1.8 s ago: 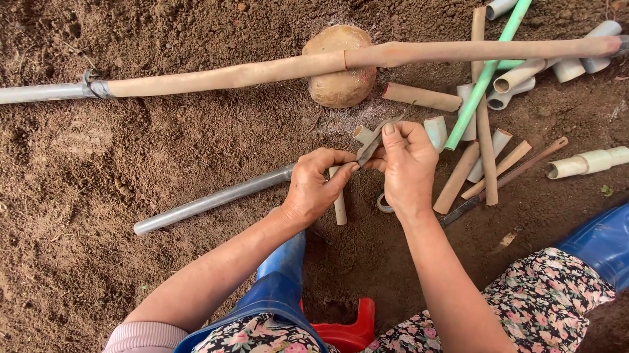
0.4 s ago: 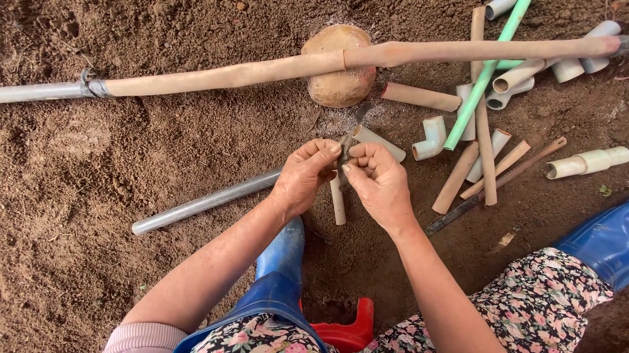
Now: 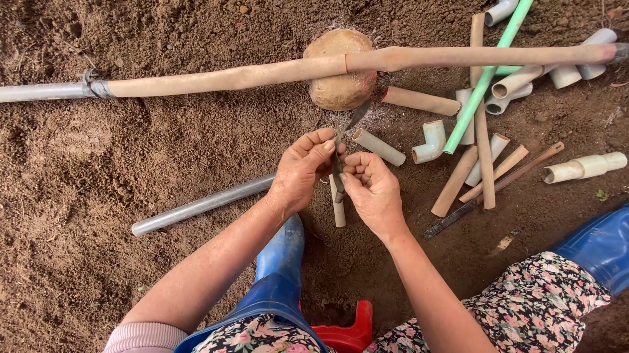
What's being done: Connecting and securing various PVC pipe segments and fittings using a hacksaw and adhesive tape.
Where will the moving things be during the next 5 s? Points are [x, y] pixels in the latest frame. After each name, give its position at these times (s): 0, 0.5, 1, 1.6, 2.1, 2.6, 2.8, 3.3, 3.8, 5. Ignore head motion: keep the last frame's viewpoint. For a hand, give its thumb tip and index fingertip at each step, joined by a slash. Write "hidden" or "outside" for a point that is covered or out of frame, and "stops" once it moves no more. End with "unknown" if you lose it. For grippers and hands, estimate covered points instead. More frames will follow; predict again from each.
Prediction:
dark rubber strip: [337, 165] [334, 159] [331, 168] [348, 156] [351, 138] [356, 121] [355, 118] [348, 93] [351, 82] [339, 69]
long joined tan and gray pipe: [330, 66] [330, 66] [330, 66] [333, 98] [324, 109] [334, 93] [335, 93] [343, 84] [330, 89] [328, 96]
left hand: [330, 143]/[330, 134] [333, 139]/[330, 120] [334, 152]/[335, 137] [351, 119]/[355, 115] [357, 116]/[363, 118] [358, 134]/[362, 136] [353, 127]/[358, 131] [344, 78]/[343, 94] [350, 46]/[341, 54] [321, 124]/[321, 128]
right hand: [342, 175]/[347, 162] [340, 203]/[341, 192] [375, 111]/[382, 81] [374, 120]/[371, 91] [360, 131]/[354, 90] [373, 108]/[357, 78] [377, 102]/[355, 78] [374, 92]/[346, 75] [375, 96]/[347, 82] [375, 108]/[348, 82]

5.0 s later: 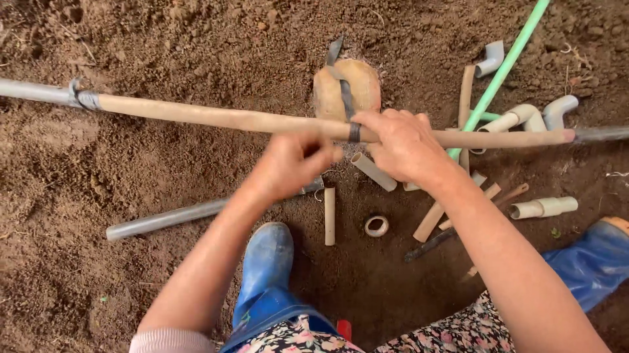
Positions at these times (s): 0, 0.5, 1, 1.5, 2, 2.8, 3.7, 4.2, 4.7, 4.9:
dark rubber strip: [349, 106] [353, 130] [357, 133] [357, 124] [364, 121] [362, 127] [360, 127] [361, 127] [358, 120] [355, 118]
left hand: [330, 156]/[329, 159] [359, 144]/[351, 137] [363, 159]/[360, 169] [382, 155]/[385, 160] [382, 80]/[380, 98] [349, 162]/[345, 149] [359, 149]/[352, 150] [363, 150]/[364, 168] [356, 89]/[354, 103] [351, 84]/[349, 98]
right hand: [380, 145]/[355, 118] [370, 143]/[352, 121] [376, 136]/[359, 113] [372, 131]/[358, 116] [378, 140]/[377, 123] [379, 142]/[368, 120] [377, 138]/[368, 115] [379, 132]/[365, 114] [371, 139]/[361, 120] [370, 137]/[359, 121]

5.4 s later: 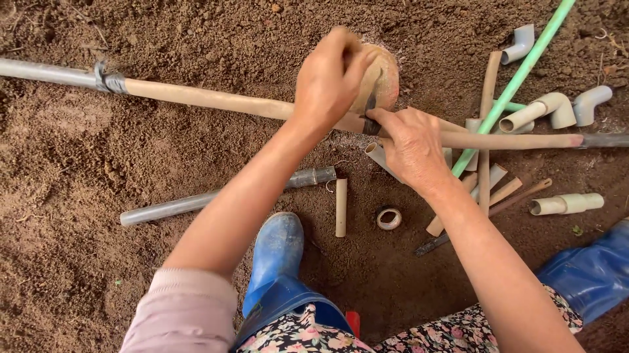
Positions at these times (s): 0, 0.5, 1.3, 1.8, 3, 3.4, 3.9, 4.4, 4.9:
dark rubber strip: [371, 121] [369, 125] [373, 121] [371, 119] [366, 126] [365, 127] [361, 111] [364, 110] [374, 106]
long joined tan and gray pipe: [352, 124] [349, 122] [354, 117] [350, 114] [345, 118] [345, 119] [341, 106] [344, 106] [352, 102]
left hand: [371, 52]/[356, 54] [359, 131]/[362, 126] [366, 145]/[363, 150] [366, 125]/[364, 138] [358, 127]/[351, 127] [360, 127]/[353, 125] [356, 114]/[353, 111] [355, 112]/[353, 113] [363, 110]/[351, 120]
right hand: [383, 131]/[369, 116] [380, 143]/[368, 118] [386, 134]/[371, 113] [381, 127]/[367, 110] [369, 107]/[367, 112] [366, 114]/[362, 111] [371, 118]/[363, 100] [370, 119]/[369, 110] [388, 128]/[407, 98]

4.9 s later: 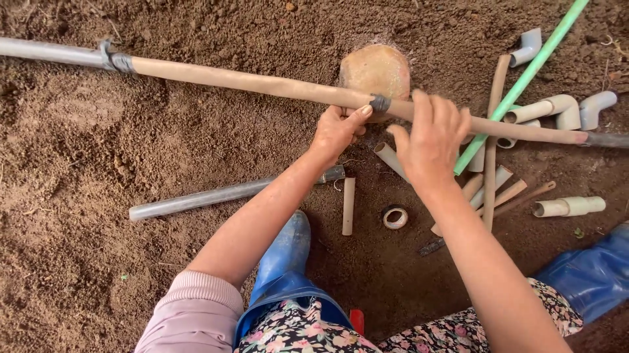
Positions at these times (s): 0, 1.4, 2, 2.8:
dark rubber strip: [380, 103] [311, 66] stops
long joined tan and gray pipe: [359, 100] [290, 57] stops
roll of black adhesive tape: [395, 218] [376, 194] [443, 280] hidden
left hand: [370, 108]/[358, 118] [322, 203]/[316, 189] [299, 175]/[294, 161] outside
right hand: [394, 124]/[413, 94] [373, 194]/[384, 184] [444, 261]/[454, 252] unknown

